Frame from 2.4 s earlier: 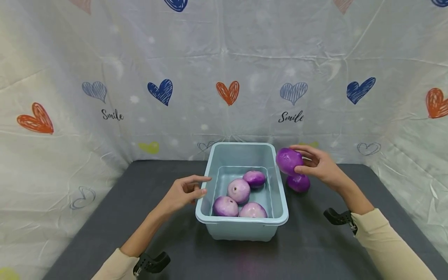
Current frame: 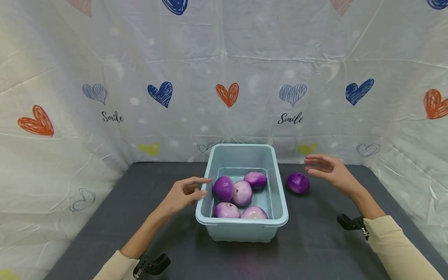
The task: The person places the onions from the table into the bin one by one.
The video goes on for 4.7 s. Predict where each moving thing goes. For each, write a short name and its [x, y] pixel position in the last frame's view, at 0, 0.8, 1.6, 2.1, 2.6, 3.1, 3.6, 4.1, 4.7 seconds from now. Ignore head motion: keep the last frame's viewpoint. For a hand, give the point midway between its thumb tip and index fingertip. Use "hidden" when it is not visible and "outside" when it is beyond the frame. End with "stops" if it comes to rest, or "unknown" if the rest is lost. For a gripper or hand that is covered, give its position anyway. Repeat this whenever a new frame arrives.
purple onion: [298, 184] [298, 184] [298, 182] [300, 182] [310, 180] [314, 179] [310, 172] [302, 165] [290, 155]
right hand: [292, 163] [295, 171] [284, 177] [286, 177] [296, 176] [300, 175] [296, 168] [289, 162] [278, 152]

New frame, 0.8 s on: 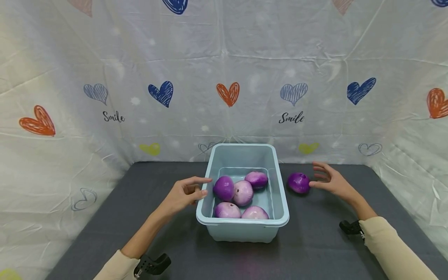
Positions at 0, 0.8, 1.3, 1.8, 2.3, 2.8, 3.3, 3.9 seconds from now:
purple onion: [299, 184] [299, 182] [301, 182] [311, 180] [315, 179] [311, 172] [303, 165] [291, 155]
right hand: [296, 171] [285, 177] [287, 177] [298, 176] [302, 175] [297, 168] [290, 162] [279, 152]

